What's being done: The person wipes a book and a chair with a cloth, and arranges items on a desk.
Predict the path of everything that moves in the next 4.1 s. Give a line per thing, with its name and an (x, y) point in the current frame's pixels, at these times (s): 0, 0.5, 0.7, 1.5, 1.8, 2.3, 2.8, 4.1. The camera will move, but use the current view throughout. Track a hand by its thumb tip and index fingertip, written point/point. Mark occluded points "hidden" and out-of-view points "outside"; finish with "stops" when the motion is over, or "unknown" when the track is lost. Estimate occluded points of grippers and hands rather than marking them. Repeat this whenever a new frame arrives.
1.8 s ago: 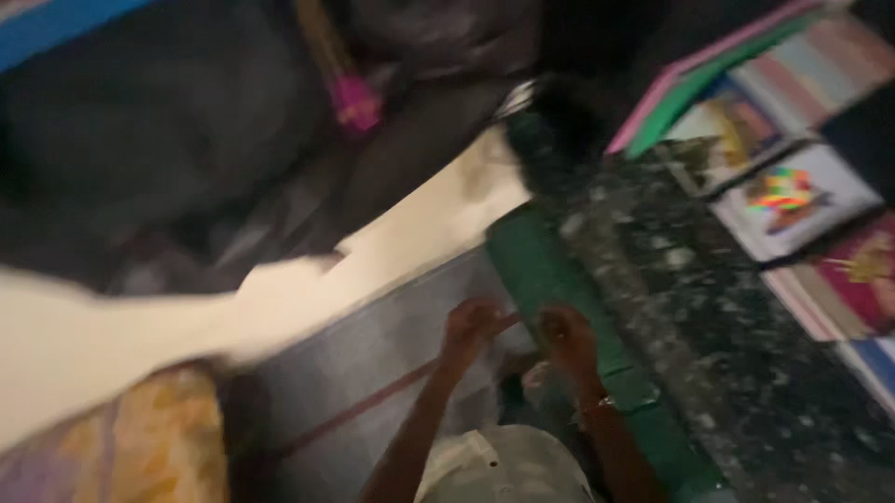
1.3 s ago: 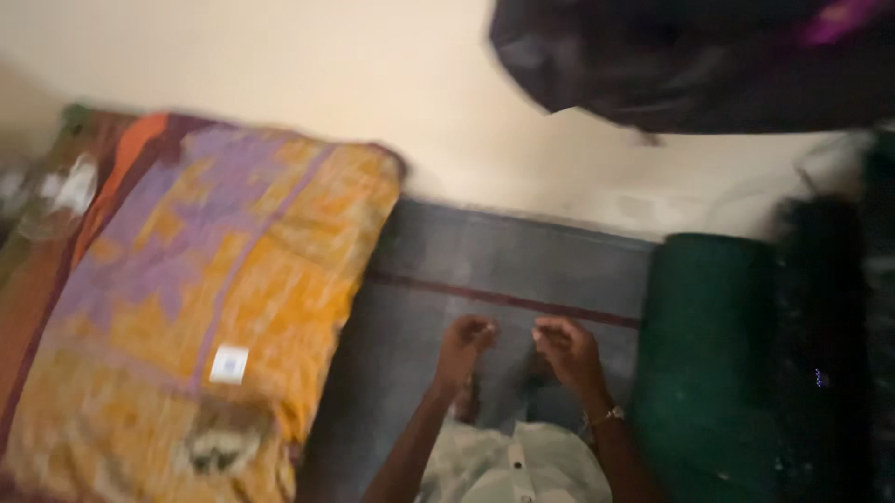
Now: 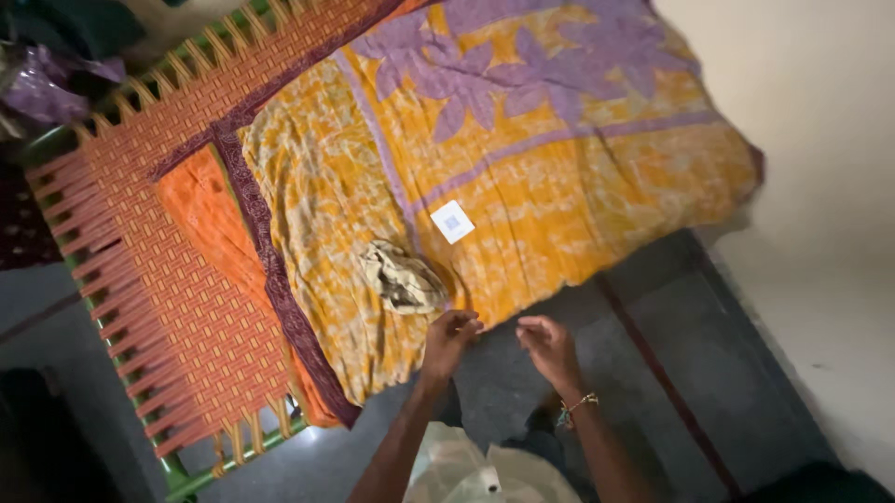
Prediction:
white QR code card: (452, 221) (434, 215) (431, 212) (352, 219) (386, 224) (566, 389) (704, 502) outside
cream checked cloth: (404, 278) (404, 278) (404, 278) (389, 270) (435, 290) (510, 374) (632, 487) outside
left hand: (474, 324)/(475, 316) (362, 222)/(364, 213) (353, 192)/(356, 187) (340, 186)/(340, 182) (377, 196)/(380, 191) (595, 394)/(605, 386) outside outside
right hand: (518, 334)/(519, 325) (428, 204)/(444, 177) (428, 198)/(431, 177) (396, 273)/(394, 262) (456, 291)/(456, 280) (556, 396)/(570, 385) outside outside

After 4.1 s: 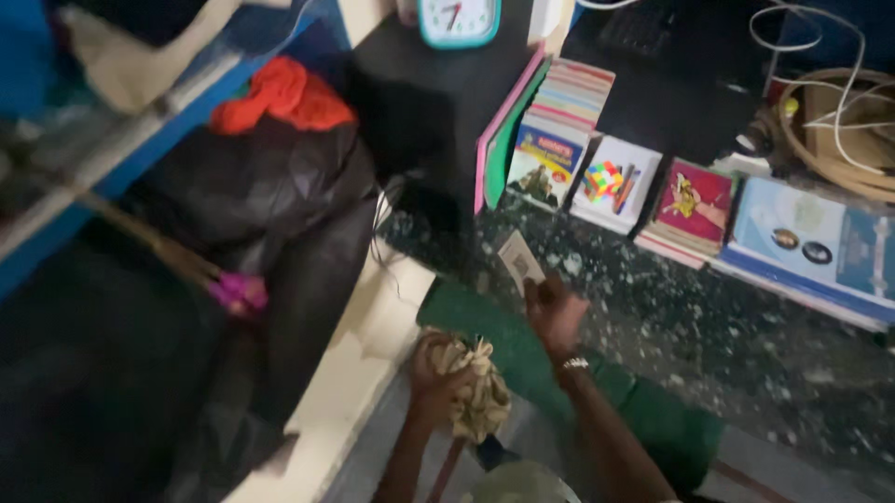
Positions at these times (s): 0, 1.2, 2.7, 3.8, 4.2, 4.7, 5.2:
white QR code card: (520, 263) (498, 154) (555, 208) hidden hidden hidden hidden
cream checked cloth: (473, 387) (443, 272) outside outside outside outside outside
left hand: (474, 370)/(451, 342) (446, 262)/(435, 241) outside outside outside outside outside
right hand: (529, 284)/(538, 289) (493, 184)/(496, 187) outside outside outside outside outside

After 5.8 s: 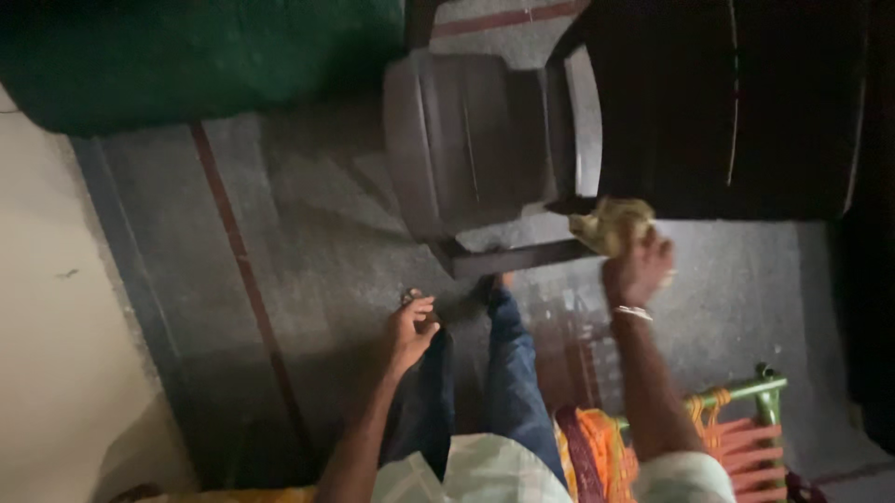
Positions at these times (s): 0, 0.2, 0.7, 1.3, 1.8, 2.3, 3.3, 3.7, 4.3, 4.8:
cream checked cloth: (613, 225) (658, 187) (662, 149) outside outside outside (575, 71) (451, 183) (441, 75) (543, 134)
dark brown plastic armchair: (571, 133) (571, 133) (580, 129) (600, 136) (610, 146) (601, 128) (604, 127) (588, 140) stops
left hand: (438, 325)/(433, 297) (470, 310)/(454, 264) (532, 269)/(518, 255) (555, 249)/(533, 232) (546, 243)/(525, 223) (542, 244)/(519, 216) (523, 263)/(505, 237) (508, 279)/(496, 255) (504, 307)/(491, 277) (485, 296)/(480, 251)
right hand: (612, 257)/(615, 232) (664, 218)/(676, 191) (650, 141)/(665, 121) outside (562, 11)/outside outside (553, 114)/(553, 54) (502, 124)/(495, 72) (437, 101)/(420, 65) (512, 152)/(502, 115)

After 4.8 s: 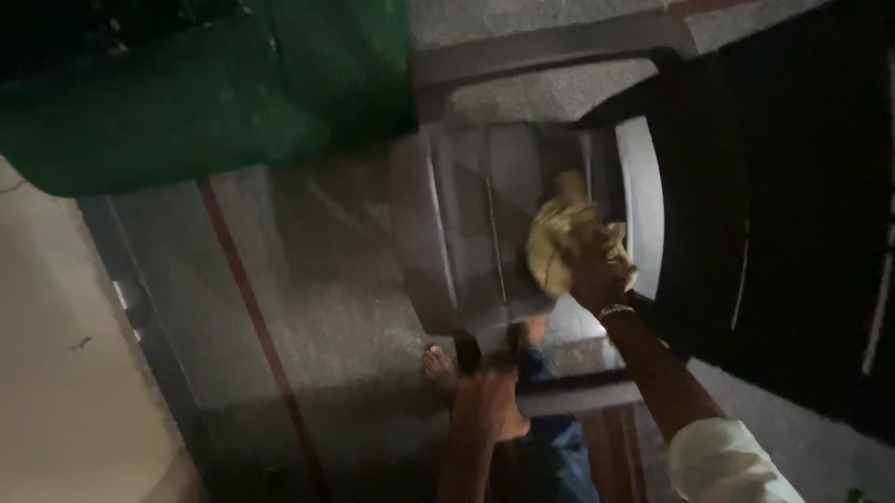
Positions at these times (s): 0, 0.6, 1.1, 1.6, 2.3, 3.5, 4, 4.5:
cream checked cloth: (573, 240) (466, 315) (493, 310) (536, 367) (780, 293) outside outside (722, 335)
dark brown plastic armchair: (622, 217) (628, 211) (603, 158) (603, 158) (603, 158) (594, 147) (523, 137) (484, 147)
left hand: (520, 429)/(510, 368) (538, 382)/(509, 331) (446, 470)/(410, 427) (482, 431)/(467, 409) (657, 374)/(637, 357) outside outside outside/(744, 311)
right hand: (538, 258)/(525, 222) (479, 331)/(464, 311) (462, 363)/(465, 349) (540, 413)/(517, 386) (770, 315)/(785, 282) outside outside (717, 344)/(726, 316)

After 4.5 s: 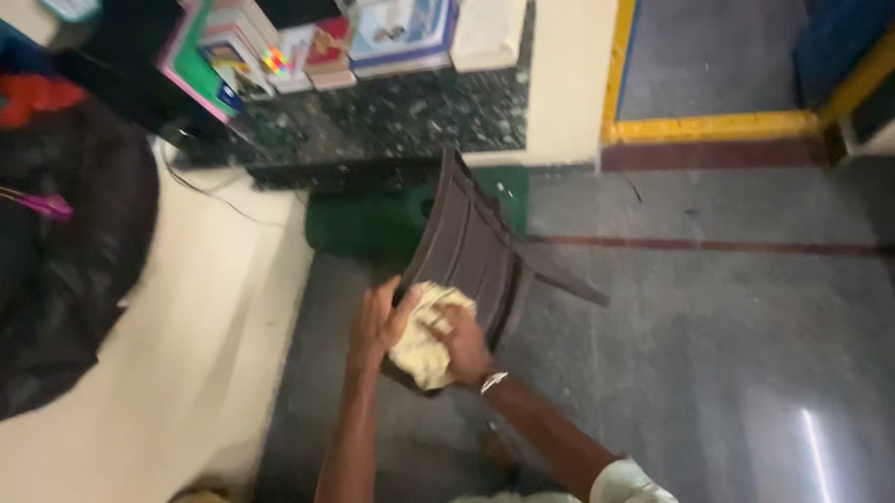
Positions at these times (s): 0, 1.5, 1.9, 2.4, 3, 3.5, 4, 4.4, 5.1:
cream checked cloth: (428, 333) (451, 292) (454, 332) (492, 278) (424, 370) (578, 427) (463, 215) (410, 170) (600, 360)
dark brown plastic armchair: (468, 265) (422, 267) (413, 265) (416, 259) (428, 271) (426, 270) (417, 274) (411, 253) (415, 242)
left hand: (419, 297)/(395, 284) (335, 256)/(309, 247) (330, 250)/(312, 247) (332, 246)/(316, 243) (345, 260)/(317, 247) (343, 245)/(323, 243) (347, 250)/(319, 241) (339, 230)/(324, 228) (331, 227)/(315, 231)
right hand: (432, 344)/(423, 315) (447, 291)/(462, 289) (472, 316)/(474, 301) (480, 302)/(487, 282) (438, 385)/(425, 361) (555, 429)/(559, 409) (469, 249)/(464, 217) (433, 199)/(418, 177) (589, 348)/(595, 333)

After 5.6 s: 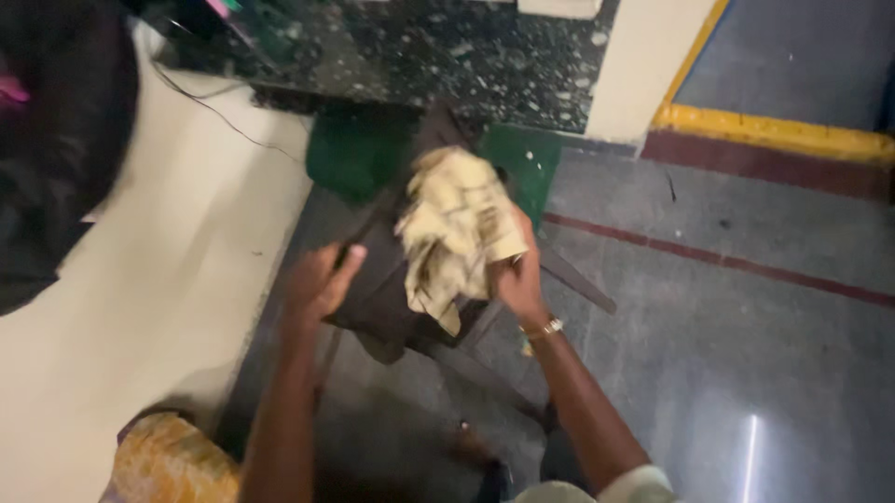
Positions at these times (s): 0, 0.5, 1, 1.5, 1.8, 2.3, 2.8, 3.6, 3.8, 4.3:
cream checked cloth: (456, 231) (425, 254) (451, 407) (588, 423) (673, 491) outside outside outside outside outside
dark brown plastic armchair: (427, 286) (444, 290) (443, 299) (495, 366) (580, 407) (645, 440) (661, 453) stops
left hand: (362, 251)/(347, 253) (376, 264)/(355, 241) (406, 300)/(396, 249) (529, 396)/(532, 344) (650, 480)/(654, 420) outside/(731, 494) outside outside outside outside/(592, 498)
right hand: (489, 262)/(502, 218) (395, 296)/(416, 264) (464, 404)/(469, 393) (579, 454)/(574, 432) outside/(647, 485) outside outside outside outside outside

